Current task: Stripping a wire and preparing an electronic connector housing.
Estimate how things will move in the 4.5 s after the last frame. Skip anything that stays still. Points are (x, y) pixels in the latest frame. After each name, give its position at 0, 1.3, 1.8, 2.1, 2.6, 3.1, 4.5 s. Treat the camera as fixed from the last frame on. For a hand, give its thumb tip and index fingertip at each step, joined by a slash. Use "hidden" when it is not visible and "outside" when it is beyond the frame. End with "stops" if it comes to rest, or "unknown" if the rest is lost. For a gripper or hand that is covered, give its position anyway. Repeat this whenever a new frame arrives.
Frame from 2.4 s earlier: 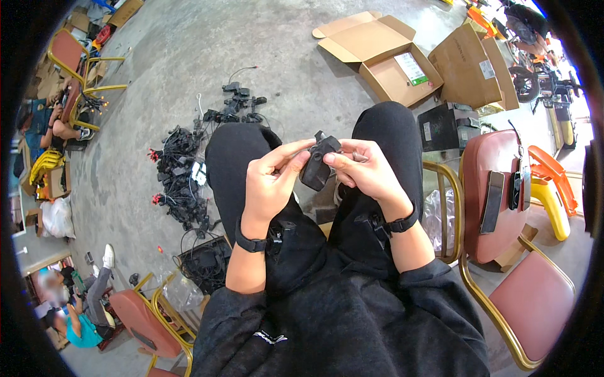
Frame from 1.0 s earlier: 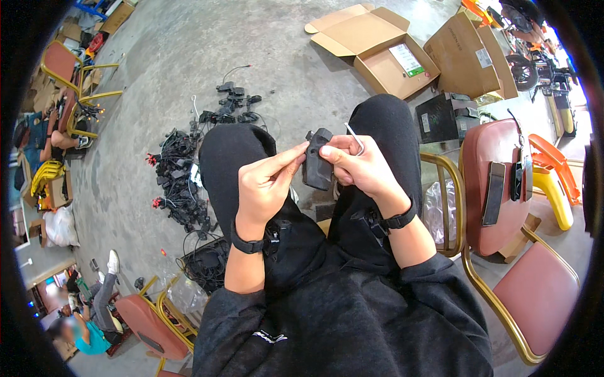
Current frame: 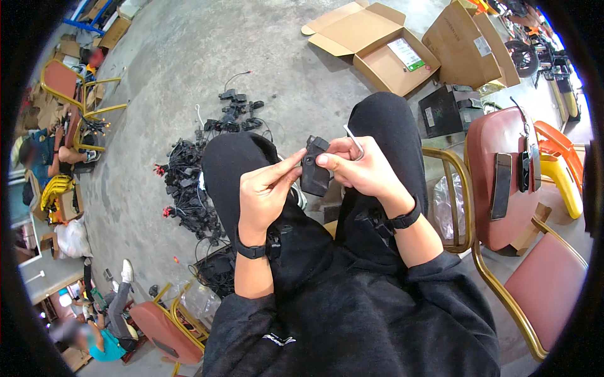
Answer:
black plastic housing with cable: (315, 166) (317, 169) (317, 164) (320, 159) (320, 151) (315, 148) (325, 161)
small metal screw: hidden hidden hidden (270, 155) (281, 149) (291, 151) hidden
left hand: (299, 168)/(301, 150) (298, 168)/(300, 151) (262, 149)/(279, 147) (257, 147)/(273, 137) (282, 152)/(298, 147) (283, 149)/(293, 176) (274, 150)/(286, 136)
right hand: (318, 160)/(319, 163) (319, 162)/(317, 164) (320, 158)/(323, 163) (324, 153)/(327, 158) (325, 145)/(327, 149) (322, 146)/(324, 144) (329, 165)/(327, 157)

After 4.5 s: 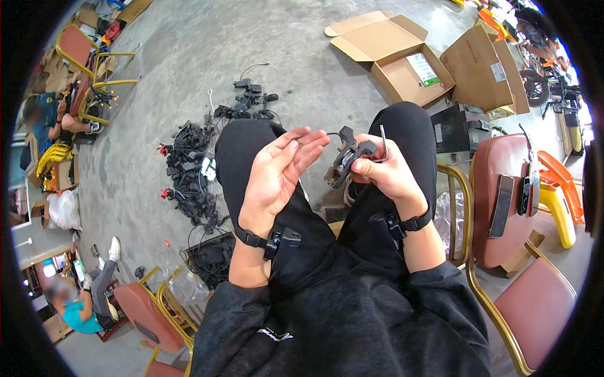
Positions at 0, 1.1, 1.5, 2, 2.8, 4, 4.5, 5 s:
black plastic housing with cable: (345, 159) (335, 165) (329, 166) (332, 168) (345, 164) (338, 176) stops
metal hex key: (384, 143) (377, 154) (372, 157) (369, 163) (377, 171) (379, 168) stops
small metal screw: hidden (323, 158) (318, 160) (324, 160) hidden hidden (329, 169) (328, 173)
left hand: (294, 142)/(307, 130) (307, 147)/(310, 141) (309, 152)/(313, 147) (322, 163)/(321, 154) (320, 162)/(324, 154) (321, 169)/(326, 164) (326, 171)/(326, 161) (321, 171)/(323, 168)
right hand: (350, 163)/(346, 155) (334, 181)/(335, 159) (328, 185)/(332, 159) (338, 178)/(336, 159) (341, 171)/(342, 159) (334, 194)/(341, 169) (336, 195)/(343, 167) (339, 193)/(344, 169)

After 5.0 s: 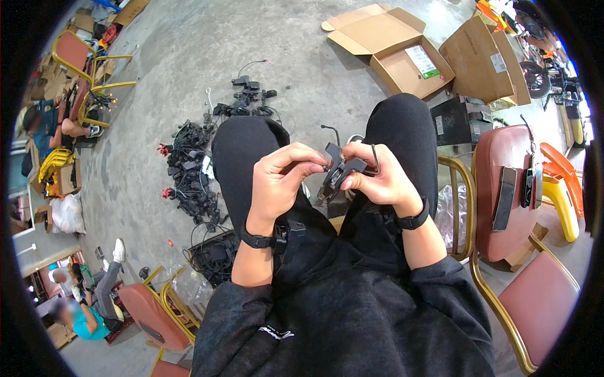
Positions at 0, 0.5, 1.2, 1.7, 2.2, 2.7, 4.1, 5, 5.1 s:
black plastic housing with cable: (338, 172) (336, 174) (334, 171) (336, 169) (336, 172) (335, 172) (335, 156) stops
metal hex key: (376, 158) (369, 157) (368, 156) (370, 154) (370, 156) (370, 156) (375, 142) (379, 148) (378, 148)
small metal screw: (326, 168) (324, 171) (324, 166) (324, 164) (324, 169) hidden (324, 150) stops
left hand: (318, 166)/(320, 163) (316, 163)/(320, 161) (319, 165)/(321, 160) (321, 173)/(319, 161) (302, 167)/(305, 164) (320, 174)/(322, 164) outside outside/(400, 347) outside/(402, 345)
right hand: (337, 188)/(342, 163) (336, 188)/(338, 167) (335, 181)/(335, 164) (339, 176)/(337, 165) (338, 183)/(332, 162) (338, 180)/(335, 163) (337, 167)/(337, 148) (336, 172)/(336, 149) (338, 172)/(337, 150)

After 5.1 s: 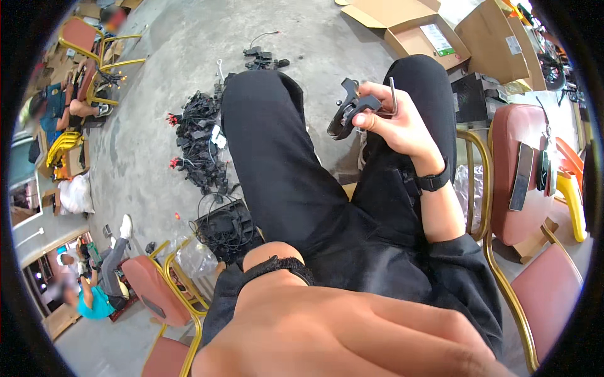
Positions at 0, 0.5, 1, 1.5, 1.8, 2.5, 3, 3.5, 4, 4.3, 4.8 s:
black plastic housing with cable: (348, 110) (345, 108) (348, 110) (382, 97) (414, 87) (399, 108) (375, 100) (352, 108) stops
metal hex key: (393, 98) (390, 95) (394, 95) (423, 83) (437, 75) (429, 91) (421, 104) (396, 104) (393, 103) stops
green and yellow pliers: hidden hidden hidden hidden (292, 189) (281, 179) (261, 142) (305, 132) stops
left hand: (423, 366)/(445, 301) (317, 319)/(346, 266) (289, 169)/(295, 176) (234, 176)/(240, 171) (271, 187)/(273, 190) (283, 186)/(289, 178) (256, 180)/(274, 130) (294, 168)/(308, 121) stops
right hand: (350, 121)/(349, 100) (348, 121)/(347, 99) (348, 120)/(350, 99) (386, 104)/(381, 81) (440, 92)/(410, 67) (419, 106)/(396, 88) (374, 111)/(369, 88) (359, 120)/(348, 102) (359, 119)/(348, 108) (360, 116)/(348, 108) (362, 113)/(348, 106)

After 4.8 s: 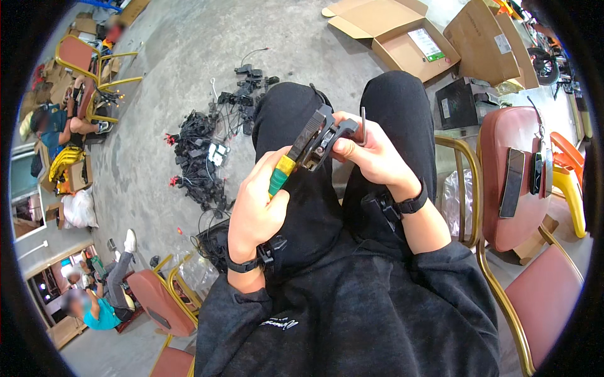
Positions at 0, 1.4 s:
black plastic housing with cable: (327, 139) (303, 109)
metal hex key: (363, 127) (326, 124)
green and yellow pliers: (288, 161) (278, 133)
left hand: (277, 190)/(290, 150) (283, 144)/(276, 137)
right hand: (334, 143)/(324, 135) (324, 130)/(323, 120)

